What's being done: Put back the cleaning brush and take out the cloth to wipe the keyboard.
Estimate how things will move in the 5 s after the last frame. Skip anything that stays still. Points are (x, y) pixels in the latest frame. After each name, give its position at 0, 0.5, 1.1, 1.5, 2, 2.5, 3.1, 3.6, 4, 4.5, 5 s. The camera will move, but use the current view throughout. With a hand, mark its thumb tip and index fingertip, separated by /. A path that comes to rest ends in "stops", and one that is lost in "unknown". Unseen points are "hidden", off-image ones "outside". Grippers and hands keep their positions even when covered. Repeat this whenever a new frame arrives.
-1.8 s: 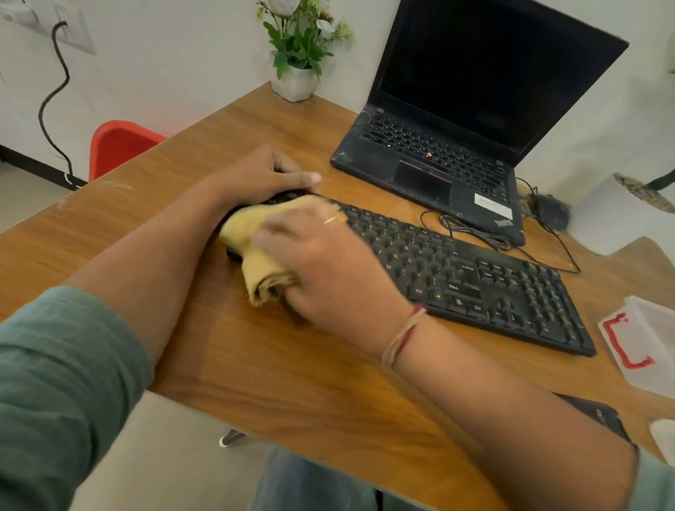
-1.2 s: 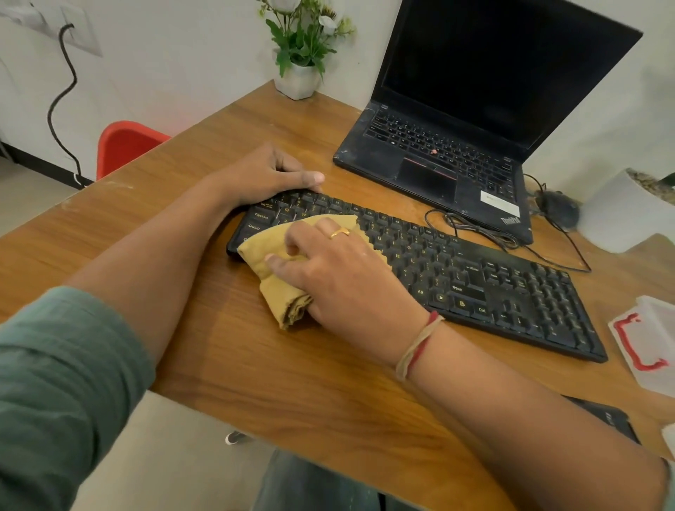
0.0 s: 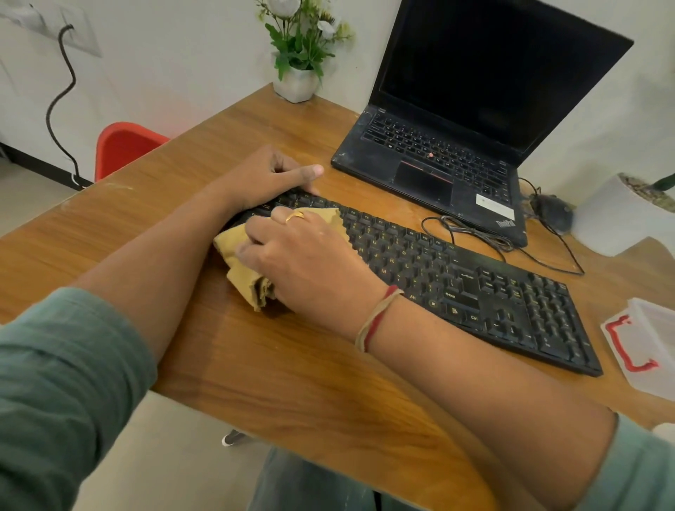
yellow cleaning cloth: (264, 251) (355, 214) (306, 278) (306, 278) (297, 288) (294, 287) (292, 285) (257, 264) (306, 285) (343, 293) (317, 285)
left hand: (322, 168)/(311, 197) (322, 171)/(315, 197) (323, 170)/(318, 193) (322, 170)/(317, 192) (322, 173)/(316, 193) (320, 169)/(315, 193) (318, 159)/(316, 192) (323, 168)/(316, 192) (329, 173)/(317, 195) (318, 190)/(289, 201) (320, 191)/(297, 200)
right hand: (275, 246)/(250, 258) (365, 212)/(326, 184) (295, 290)/(267, 272) (306, 288)/(285, 263) (300, 273)/(276, 280) (303, 272)/(279, 282) (298, 270)/(279, 284) (238, 257)/(229, 273) (303, 282)/(285, 286) (346, 306)/(315, 305) (323, 293)/(291, 289)

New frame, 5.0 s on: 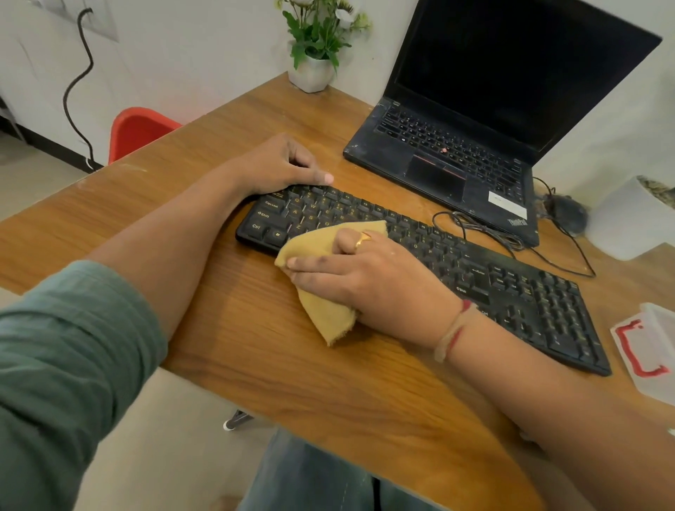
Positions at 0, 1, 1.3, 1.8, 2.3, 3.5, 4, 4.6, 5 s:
yellow cleaning cloth: (325, 274) (362, 283) (445, 314) (459, 321) (407, 311) (441, 329) (446, 333) (442, 329) (541, 350)
black external keyboard: (426, 269) (426, 264) (414, 259) (415, 262) (433, 265) (424, 263) (422, 262) stops
left hand: (331, 181)/(308, 190) (338, 180)/(319, 195) (332, 182)/(317, 193) (336, 182)/(322, 194) (386, 170)/(366, 176) (449, 241)/(430, 223) stops
right hand: (330, 283)/(299, 277) (369, 296)/(335, 284) (451, 331)/(411, 308) (456, 339)/(425, 320) (413, 316)/(390, 294) (448, 321)/(419, 305) (456, 328)/(419, 301) (449, 327)/(426, 319) (547, 371)/(503, 351)

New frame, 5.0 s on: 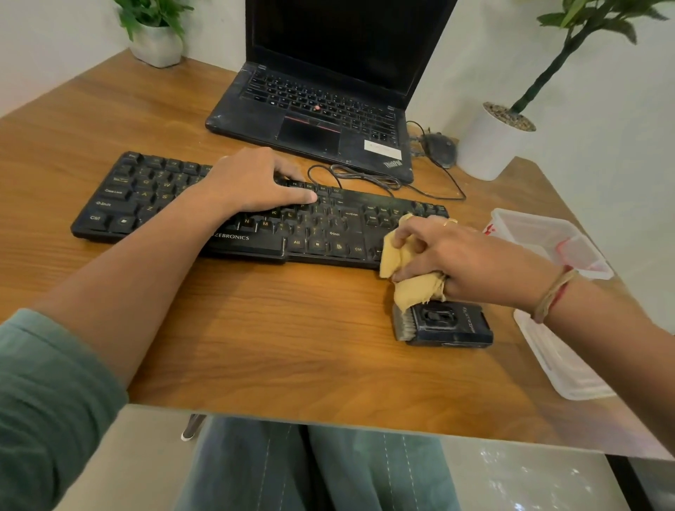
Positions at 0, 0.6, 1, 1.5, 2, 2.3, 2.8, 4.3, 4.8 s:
yellow cleaning cloth: (411, 269) (386, 271) (417, 263) (377, 263) (417, 261) (389, 263) (318, 262) (421, 265) (487, 267)
right hand: (420, 286)/(382, 279) (392, 283)/(361, 275) (411, 281)/(412, 274) (371, 256)/(365, 241) (406, 264)/(400, 256) (379, 260)/(365, 250) (319, 255)/(316, 248) (413, 268)/(417, 265) (499, 266)/(490, 265)

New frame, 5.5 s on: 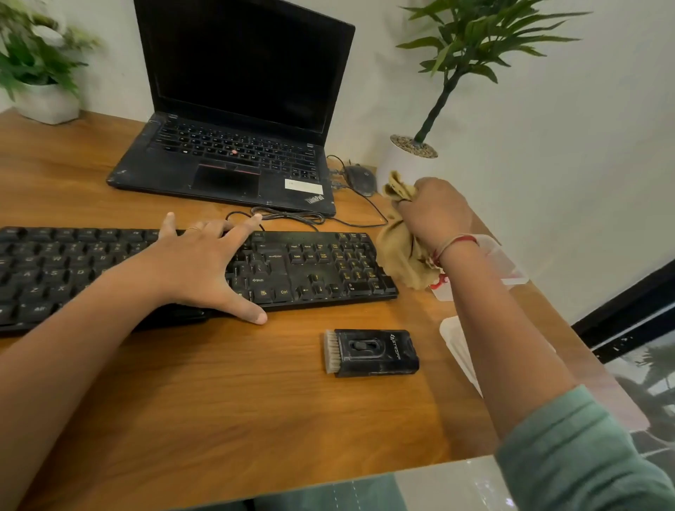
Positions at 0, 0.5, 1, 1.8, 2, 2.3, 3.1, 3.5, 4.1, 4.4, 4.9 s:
yellow cleaning cloth: (403, 240) (384, 256) (407, 287) (405, 286) (390, 250) (355, 222) (356, 239) (324, 234) (307, 225) (295, 207) (219, 194)
left hand: (265, 316)/(258, 213) (258, 313)/(253, 206) (259, 315)/(257, 198) (258, 316)/(257, 198) (258, 315)/(256, 198) (261, 316)/(255, 190) (265, 312)/(254, 187) (266, 312)/(254, 184) (269, 311)/(254, 183) (272, 306)/(237, 166) (198, 151)/(202, 171)
right hand: (398, 195)/(412, 200) (369, 221)/(370, 233) (386, 256)/(392, 259) (385, 252)/(391, 260) (378, 223)/(377, 230) (344, 208)/(347, 226) (328, 207)/(335, 229) (290, 205)/(297, 231) (274, 190)/(269, 214) (304, 165)/(278, 186) (266, 196)/(268, 174)

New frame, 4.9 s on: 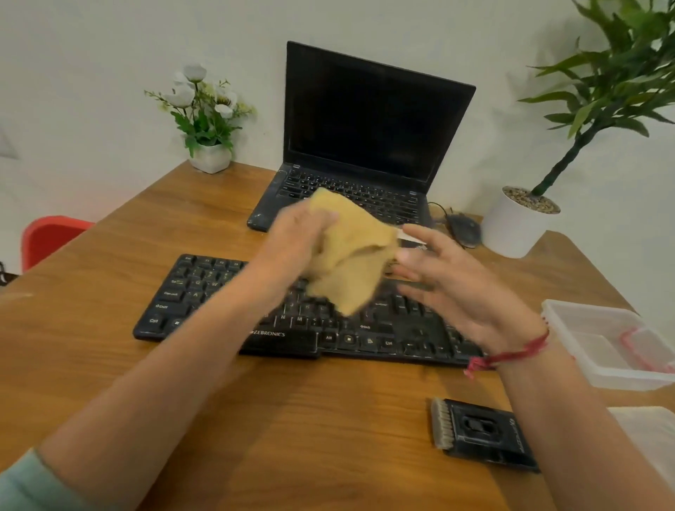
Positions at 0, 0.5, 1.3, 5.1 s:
yellow cleaning cloth: (348, 251) (293, 250) (262, 260) (240, 396)
black external keyboard: (316, 311) (341, 312) (337, 320) (336, 313)
left hand: (336, 212)/(339, 231) (304, 237)/(318, 240) (302, 255)/(288, 263) (242, 344)/(265, 379)
right hand: (393, 258)/(390, 233) (386, 372)/(376, 295) (381, 366)/(374, 302) (381, 337)/(385, 270)

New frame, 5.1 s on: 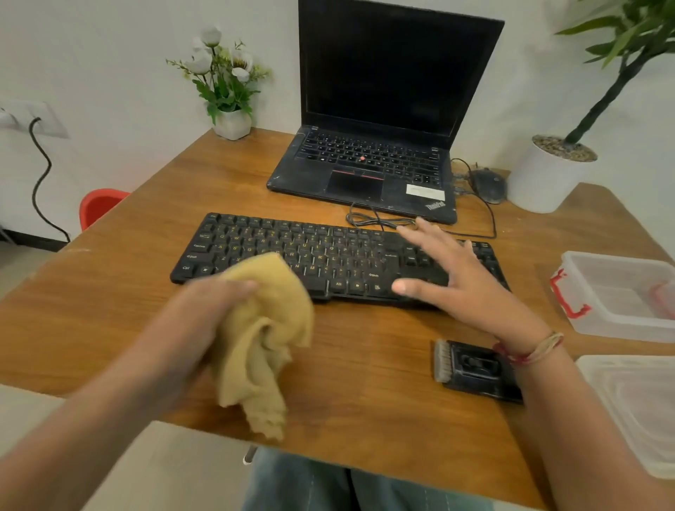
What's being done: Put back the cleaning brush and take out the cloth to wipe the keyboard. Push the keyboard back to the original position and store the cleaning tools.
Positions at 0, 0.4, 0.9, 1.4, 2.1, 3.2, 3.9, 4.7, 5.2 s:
yellow cleaning cloth: (262, 332) (477, 383) (480, 381) stops
black external keyboard: (343, 259) (343, 259) (343, 259) (353, 262) (374, 213) (370, 204) stops
left hand: (256, 281)/(277, 311) (472, 331)/(488, 332) (426, 300)/(403, 243) (213, 210)/(198, 248) (224, 163)/(239, 192) (243, 170)/(250, 194) (338, 218)/(328, 185) (471, 345)/(450, 333) (492, 356)/(474, 333)
right hand: (385, 280)/(392, 220) (536, 272)/(506, 252) (529, 271)/(523, 250) (496, 267)/(494, 270) (502, 215)/(492, 226) (482, 219)/(479, 222) (493, 220)/(493, 195) (505, 309)/(494, 298) (510, 307)/(501, 315)

